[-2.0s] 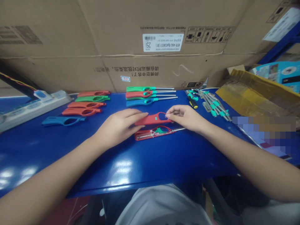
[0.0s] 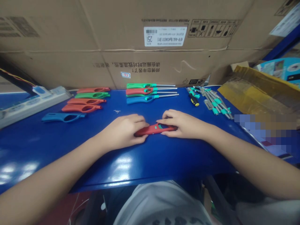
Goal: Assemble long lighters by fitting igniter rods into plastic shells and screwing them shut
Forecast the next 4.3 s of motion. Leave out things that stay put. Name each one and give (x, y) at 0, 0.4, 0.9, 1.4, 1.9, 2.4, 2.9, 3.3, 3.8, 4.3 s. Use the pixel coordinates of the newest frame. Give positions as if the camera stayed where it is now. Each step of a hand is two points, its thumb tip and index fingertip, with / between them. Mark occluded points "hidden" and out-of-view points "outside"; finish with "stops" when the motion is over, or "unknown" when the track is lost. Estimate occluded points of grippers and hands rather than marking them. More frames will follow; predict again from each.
red lighter shell cover: (154, 129) (155, 126) (154, 123) (155, 126) (153, 127) (152, 126) (151, 122) (147, 115) (151, 121) (148, 124)
red lighter body with igniter rod: (154, 131) (155, 127) (154, 124) (155, 128) (153, 129) (153, 128) (152, 124) (149, 116) (153, 122) (150, 125)
left hand: (145, 136)/(147, 130) (150, 130)/(151, 127) (150, 129)/(153, 123) (154, 132)/(156, 129) (153, 135)/(153, 126) (151, 133)/(151, 123) (149, 129)/(148, 122) (144, 122)/(141, 117) (147, 128)/(147, 122) (149, 131)/(141, 136)
right hand: (163, 134)/(156, 124) (164, 131)/(163, 129) (163, 129)/(164, 127) (160, 130)/(163, 130) (163, 133)/(158, 127) (168, 129)/(164, 125) (166, 123)/(167, 120) (179, 111)/(179, 109) (169, 122)/(165, 118) (168, 125)/(166, 124)

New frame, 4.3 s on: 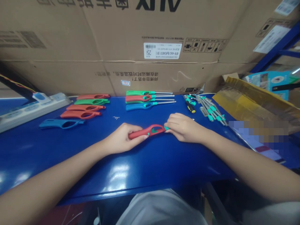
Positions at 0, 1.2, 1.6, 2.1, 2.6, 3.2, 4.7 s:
red lighter shell cover: (147, 131) (151, 129) (155, 131) (157, 134) (154, 135) (161, 136) (162, 138)
red lighter body with igniter rod: (149, 132) (154, 131) (158, 132) (160, 135) (156, 136) (163, 137) (164, 140)
black and yellow screwdriver: (190, 107) hidden (191, 105) (162, 98) (128, 109) (160, 99) (169, 112)
small metal screw: hidden hidden hidden hidden (111, 120) (132, 114) (150, 133)
left hand: (148, 138)/(140, 143) (146, 134)/(147, 126) (145, 137)/(150, 129) (148, 141)/(152, 132) (148, 141)/(154, 132) (153, 145)/(157, 133) (152, 137)/(155, 137)
right hand: (166, 131)/(165, 130) (174, 123)/(176, 123) (187, 108)/(191, 103) (160, 98)/(160, 99) (130, 112)/(131, 109) (167, 88)/(169, 97) (170, 99)/(171, 106)

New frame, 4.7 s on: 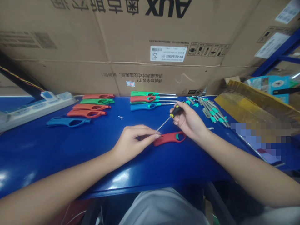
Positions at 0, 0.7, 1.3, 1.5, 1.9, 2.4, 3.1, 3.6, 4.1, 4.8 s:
black and yellow screwdriver: (175, 112) (179, 111) (183, 114) (182, 113) (184, 110) (176, 113) (174, 116) (172, 118) (162, 116) (169, 119)
small metal screw: (157, 132) (158, 134) (158, 137) (160, 137) (160, 137) (159, 139) (160, 138) (160, 139) hidden hidden
left hand: (158, 136)/(161, 136) (159, 138)/(160, 139) (159, 141)/(160, 142) (160, 142)/(160, 143) (161, 143)/(160, 137) (157, 145)/(161, 136) (158, 146)/(160, 138) (159, 147)/(159, 140) stops
right hand: (175, 100)/(176, 106) (181, 98)/(181, 106) (179, 115)/(180, 106) (178, 116)/(184, 99) (177, 119)/(187, 91) (169, 123)/(176, 99) (168, 128)/(174, 104) (161, 131)/(168, 107) (154, 125)/(148, 108) (164, 124)/(155, 107)

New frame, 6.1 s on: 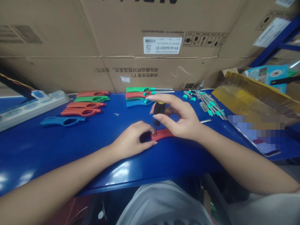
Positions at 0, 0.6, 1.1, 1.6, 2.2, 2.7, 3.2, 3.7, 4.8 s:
black and yellow screwdriver: (159, 112) (160, 110) (162, 113) (158, 112) (164, 117) (159, 110) (164, 114) (159, 111) (159, 115)
right hand: (158, 118)/(149, 100) (161, 112)/(150, 94) (158, 118)/(151, 101) (161, 114)/(146, 98) (157, 121)/(149, 106) (161, 113)/(148, 96) (155, 121)/(150, 105) (161, 112)/(147, 98) (158, 120)/(146, 107)

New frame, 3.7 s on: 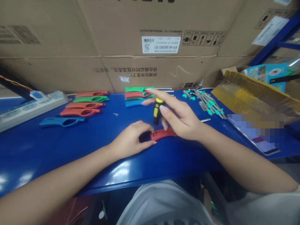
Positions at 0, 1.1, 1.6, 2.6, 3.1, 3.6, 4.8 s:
red lighter shell cover: (163, 134) (162, 133) (161, 135) (156, 136) (153, 128) (143, 108) (137, 99)
red lighter body with igniter rod: (165, 135) (163, 135) (162, 136) (158, 137) (156, 129) (146, 109) (140, 100)
black and yellow screwdriver: (157, 111) (158, 115) (159, 118) (155, 113) (197, 80) (190, 96) (188, 101)
left hand: (155, 143)/(154, 135) (156, 142)/(155, 135) (155, 141)/(155, 135) (154, 142)/(154, 136) (147, 135)/(149, 125) (140, 111)/(140, 107) (134, 101)/(133, 99)
right hand: (159, 112)/(146, 98) (156, 119)/(145, 106) (152, 125)/(146, 116) (148, 125)/(141, 111) (189, 83)/(190, 80) (185, 98)/(182, 97) (184, 103)/(183, 100)

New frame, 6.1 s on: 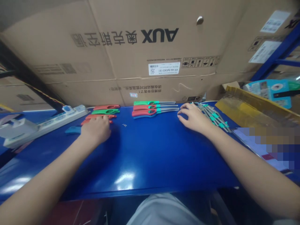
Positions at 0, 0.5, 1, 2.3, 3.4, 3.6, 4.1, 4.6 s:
blue lighter shell half: (75, 129) (75, 129) hidden (156, 137) (154, 136) (157, 135) (161, 133) (161, 133)
blue lighter shell half: (75, 132) (75, 132) hidden (157, 141) (160, 151) (161, 150) (163, 142) (162, 142)
left hand: (107, 128)/(106, 124) (99, 136)/(103, 129) unknown
right hand: (179, 116)/(177, 116) (178, 117)/(177, 117) (177, 117)/(177, 118) (174, 138)/(171, 138) (174, 144)/(175, 139) (172, 143)/(168, 138) (172, 138)/(169, 138) (171, 138)/(169, 138)

